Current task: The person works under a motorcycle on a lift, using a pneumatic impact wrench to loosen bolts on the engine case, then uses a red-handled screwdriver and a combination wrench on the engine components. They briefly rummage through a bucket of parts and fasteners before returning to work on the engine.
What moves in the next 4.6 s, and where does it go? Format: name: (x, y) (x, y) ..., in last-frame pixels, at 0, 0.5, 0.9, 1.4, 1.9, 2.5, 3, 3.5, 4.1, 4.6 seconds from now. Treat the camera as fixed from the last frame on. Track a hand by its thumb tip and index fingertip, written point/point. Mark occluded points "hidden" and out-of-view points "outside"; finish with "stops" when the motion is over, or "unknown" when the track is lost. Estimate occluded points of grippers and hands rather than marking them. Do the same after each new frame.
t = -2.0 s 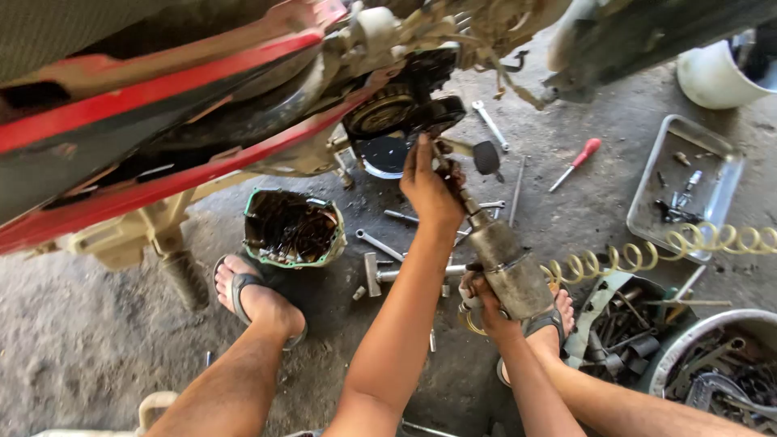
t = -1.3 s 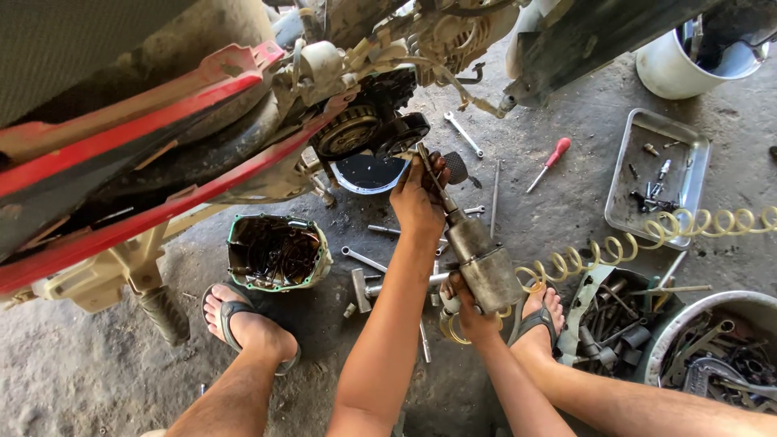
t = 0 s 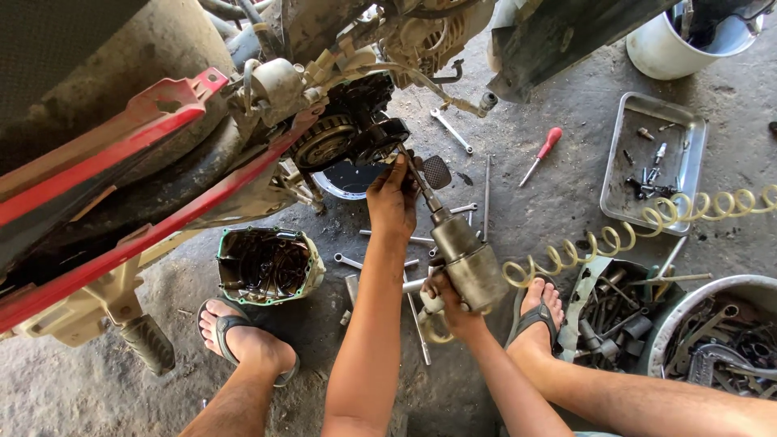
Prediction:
pneumatic impact wrench: (466, 262) (465, 263) (464, 266) (481, 264) (473, 265) (475, 262) (460, 262) (443, 269) (446, 270) (454, 270)
yellow coiled air hose: (619, 235) (619, 236) (622, 236) (635, 229) (625, 237) (622, 238) (616, 239) (599, 241) (604, 241) (607, 242)
short steel socket: (403, 151) (401, 152) (399, 154) (386, 180) (375, 185) (381, 173) (378, 177) (371, 174) (380, 179) (377, 181)
left hand: (399, 160)/(405, 156) (392, 158)/(399, 152) (390, 152)/(394, 150) (378, 166)/(382, 167) (359, 177)/(365, 180) (370, 175)/(377, 170) (370, 175)/(374, 174) (378, 174)/(374, 174) (372, 176)/(378, 172) (368, 171)/(374, 168)
right hand: (435, 277)/(436, 283) (433, 277)/(429, 283) (435, 281)/(434, 287) (460, 284)/(449, 287) (451, 285)/(441, 288) (457, 283)/(442, 288) (434, 282)/(426, 285) (426, 288)/(413, 295) (415, 286)/(416, 289) (426, 287)/(420, 290)

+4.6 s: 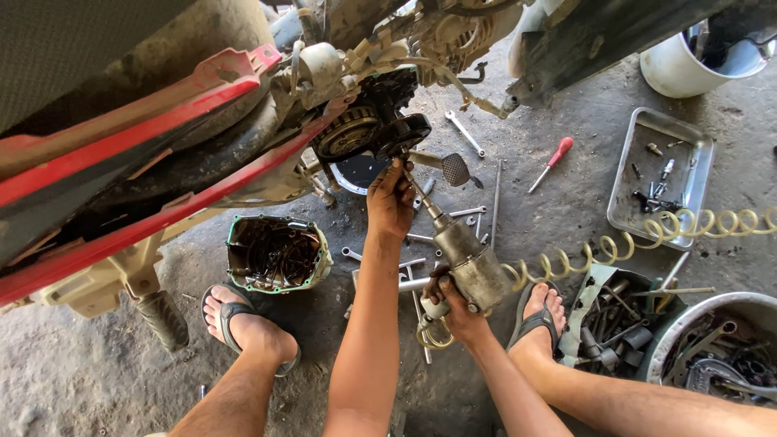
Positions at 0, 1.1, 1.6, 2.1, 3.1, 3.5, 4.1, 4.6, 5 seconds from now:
pneumatic impact wrench: (471, 265) (492, 254) (512, 253) (523, 271) (507, 256) (482, 255) (478, 254) (401, 267) (387, 257)
yellow coiled air hose: (625, 245) (621, 253) (647, 240) (680, 237) (654, 242) (632, 248) (626, 251) (599, 263) (568, 263)
short steel socket: (404, 171) (410, 184) (440, 175) (427, 201) (467, 192) stops
steel socket: hidden hidden hidden hidden (418, 202) (391, 206) (381, 201) (358, 185) (352, 177)
left hand: (394, 163)/(400, 160) (316, 216)/(326, 212) (347, 200)/(345, 209) (448, 207)/(454, 214) (414, 202)/(420, 202) (389, 201)/(393, 202) (386, 203)/(391, 194) (340, 178)/(343, 155) (340, 167)/(344, 158)
right hand: (442, 279)/(435, 282) (487, 274)/(473, 278) (508, 265)/(492, 270) (514, 281)/(501, 290) (498, 272)/(485, 280) (474, 276)/(463, 285) (458, 278)/(458, 286) (419, 287)/(420, 256) (400, 268)/(400, 244)

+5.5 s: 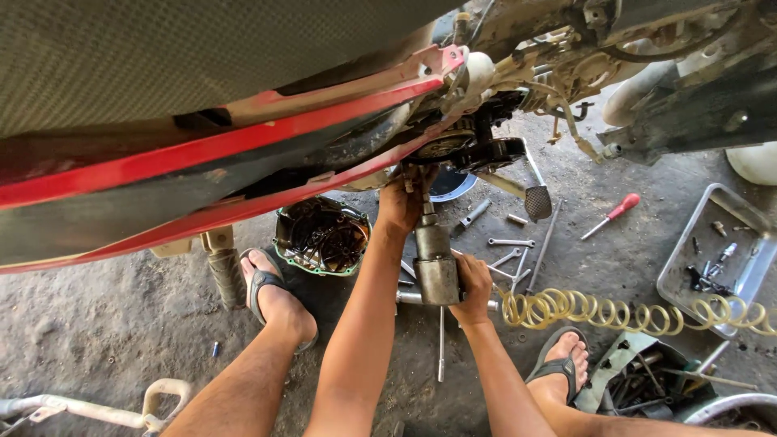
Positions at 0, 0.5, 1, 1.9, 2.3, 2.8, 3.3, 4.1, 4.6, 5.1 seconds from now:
pneumatic impact wrench: (436, 263) (436, 262) (434, 256) (438, 253) (445, 253) (443, 262) (443, 265) (482, 277) (484, 255) (485, 249)
yellow coiled air hose: (631, 316) (619, 320) (609, 313) (607, 311) (612, 307) (614, 310) (625, 319) (672, 332) (673, 313) (669, 304)
left hand: (410, 168)/(410, 162) (415, 168)/(413, 153) (413, 162)/(413, 151) (426, 192)/(440, 192) (434, 185)/(440, 189) (409, 174)/(412, 161) (406, 157)/(416, 156) (452, 166)/(453, 154) (446, 159)/(457, 155) (444, 164)/(455, 159)
right hand: (444, 272)/(450, 252) (440, 271)/(447, 252) (436, 264)/(443, 251) (437, 260)/(445, 247) (440, 260)/(449, 251) (447, 266)/(454, 249) (447, 268)/(454, 251) (479, 283)/(488, 276) (478, 263)/(490, 248) (477, 256)/(489, 240)

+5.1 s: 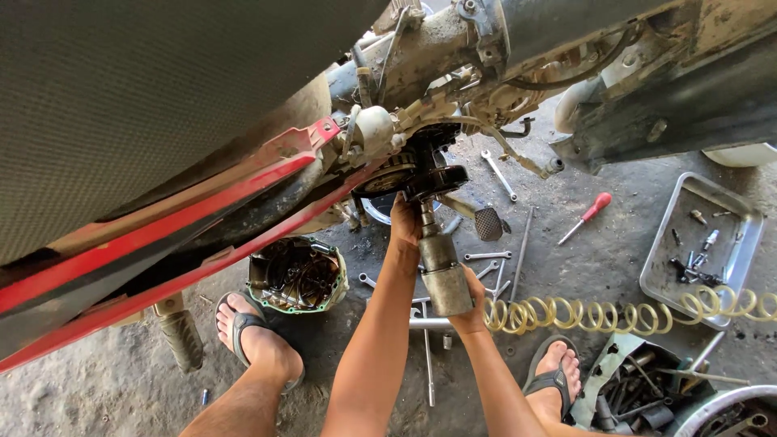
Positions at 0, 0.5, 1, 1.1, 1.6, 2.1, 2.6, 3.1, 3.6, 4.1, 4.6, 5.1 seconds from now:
pneumatic impact wrench: (443, 274) (450, 271) (444, 271) (446, 272) (439, 276) (445, 277) (449, 278) (454, 293) (410, 331) (355, 343) (363, 341) (427, 329)
yellow coiled air hose: (625, 317) (620, 314) (620, 310) (618, 310) (596, 312) (589, 315) (584, 316) (587, 322) (572, 347) (562, 370) (590, 361) (628, 349)
steel socket: hidden hidden hidden hidden hidden hidden hidden (424, 201) (359, 235) (292, 271) (299, 273) hidden
left hand: (403, 187)/(413, 182) (399, 187)/(407, 180) (402, 188)/(407, 182) (403, 187)/(407, 180) (403, 186)/(409, 179) (406, 186)/(410, 178) (412, 185)/(414, 177) (411, 193)/(408, 180) (335, 233)/(339, 229) (289, 254)/(295, 258) (289, 260)/(295, 261) (344, 224)/(362, 232)
right hand: (435, 282)/(445, 264) (441, 284)/(441, 272) (438, 279)/(448, 259) (437, 279)/(448, 258) (439, 280)/(448, 262) (436, 281)/(447, 264) (440, 283)/(446, 274) (455, 296)/(452, 288) (413, 339)/(414, 321) (377, 357)/(364, 327) (391, 351)/(374, 326) (420, 331)/(423, 314)

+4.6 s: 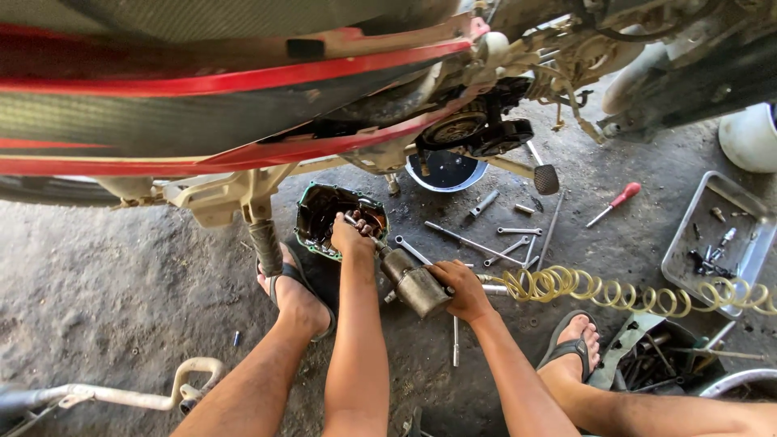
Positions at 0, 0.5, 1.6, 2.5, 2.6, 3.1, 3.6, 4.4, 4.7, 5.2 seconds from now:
pneumatic impact wrench: (414, 282) (472, 277) (488, 250) (490, 257) (493, 262) (458, 254) (514, 246) (625, 233) (613, 230) (594, 228)
yellow coiled air hose: (631, 297) (663, 292) (678, 290) (668, 294) (666, 293) (656, 296) (663, 298) (730, 280) (718, 278) (713, 278)
steel socket: (352, 221) hidden hidden hidden hidden hidden hidden (587, 136) (561, 133) (533, 138)
left hand: (336, 214)/(342, 216) (419, 162)/(434, 172) (453, 131)/(460, 137) (441, 133)/(455, 139) (437, 138)/(449, 143) (357, 212)/(376, 214) (391, 203)/(409, 203) (480, 134)/(500, 140) (485, 128)/(495, 138) (465, 142)/(502, 144)
right hand: (439, 293)/(426, 268) (466, 279)/(470, 263) (473, 264)/(477, 250) (493, 265)/(489, 255) (509, 262)/(497, 254) (452, 278)/(460, 266) (504, 267)/(493, 271) (610, 261)/(593, 262) (599, 258)/(581, 258) (583, 254)/(564, 256)

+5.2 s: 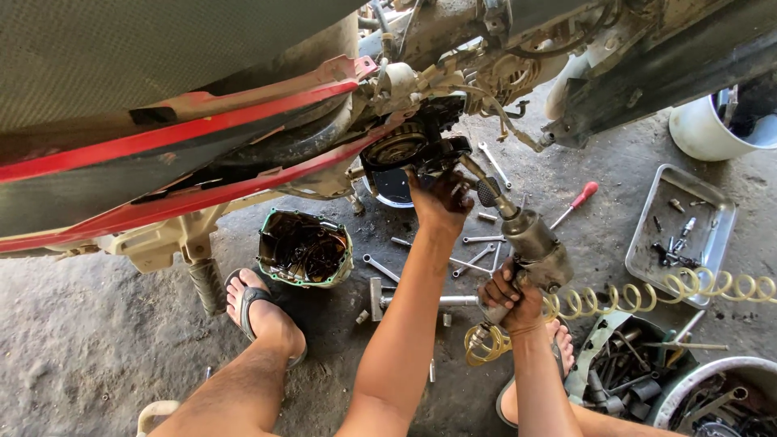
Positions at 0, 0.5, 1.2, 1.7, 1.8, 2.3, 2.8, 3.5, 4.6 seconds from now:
pneumatic impact wrench: (535, 249) (473, 261) (419, 283) (421, 277) (424, 278) (432, 282) (477, 268) (426, 270) (453, 268)
yellow coiled air hose: (649, 294) (620, 295) (599, 296) (595, 291) (594, 294) (609, 299) (619, 308) (611, 309) (612, 297)
left hand: (406, 171)/(442, 170) (381, 173)/(393, 172) (370, 175)/(378, 176) (372, 166)/(382, 179) (374, 165)/(386, 174) (371, 163)/(382, 174) (359, 192)/(373, 190) (315, 244)/(326, 245) (392, 164)/(405, 171)
right hand: (527, 276)/(510, 279) (440, 281)/(446, 282) (441, 278)/(424, 278) (413, 285)/(415, 276) (414, 285)/(414, 277) (434, 286)/(429, 279) (456, 290)/(451, 298) (417, 293)/(415, 294) (435, 285)/(432, 274)

